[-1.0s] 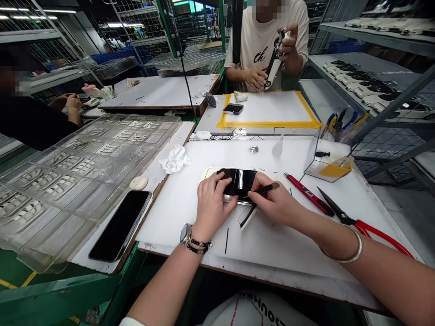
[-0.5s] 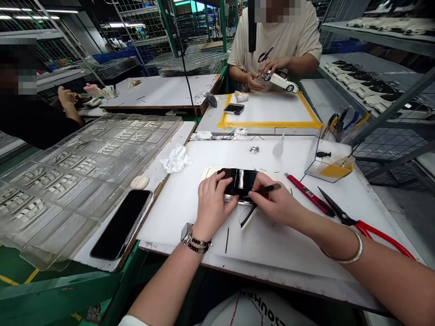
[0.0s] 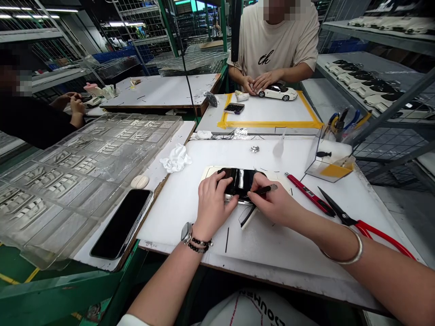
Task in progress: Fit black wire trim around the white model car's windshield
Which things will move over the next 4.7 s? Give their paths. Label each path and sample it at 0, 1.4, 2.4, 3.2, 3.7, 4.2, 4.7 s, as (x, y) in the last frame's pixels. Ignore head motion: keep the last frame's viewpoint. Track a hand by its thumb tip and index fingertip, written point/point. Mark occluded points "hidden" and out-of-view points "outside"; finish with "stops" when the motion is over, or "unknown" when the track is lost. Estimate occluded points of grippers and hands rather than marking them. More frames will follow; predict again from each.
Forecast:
black tweezers: (262, 191) (267, 190) (267, 191) (261, 200) (267, 187) (264, 189) (257, 194)
right hand: (251, 195)/(257, 196) (254, 192)/(260, 194) (254, 195)/(261, 196) (252, 200)/(257, 205) (253, 192)/(259, 191) (252, 193)/(258, 194) (248, 197)/(253, 200)

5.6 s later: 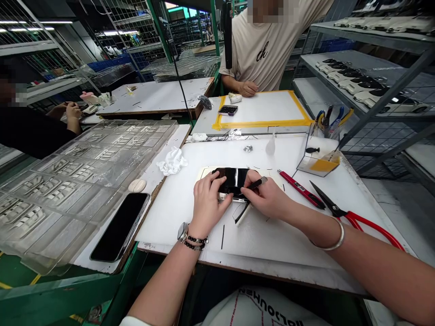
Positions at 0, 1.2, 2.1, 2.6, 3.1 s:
black tweezers: (253, 186) (404, 156) (298, 178) (268, 184) (266, 185)
thin black wire trim: hidden hidden hidden (237, 175) (235, 189)
left hand: (229, 193)/(226, 179) (220, 190)/(225, 179) (193, 195)/(206, 197) (195, 198)/(205, 204) (202, 199)/(209, 204)
right hand: (244, 190)/(248, 190) (362, 125)/(348, 109) unknown

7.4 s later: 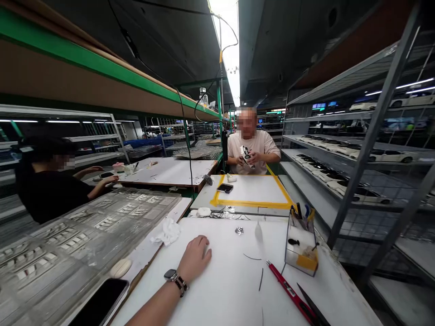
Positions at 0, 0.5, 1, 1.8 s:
left hand: (209, 249)/(210, 247) (208, 252)/(210, 247) (210, 312)/(206, 257) outside/(207, 298)

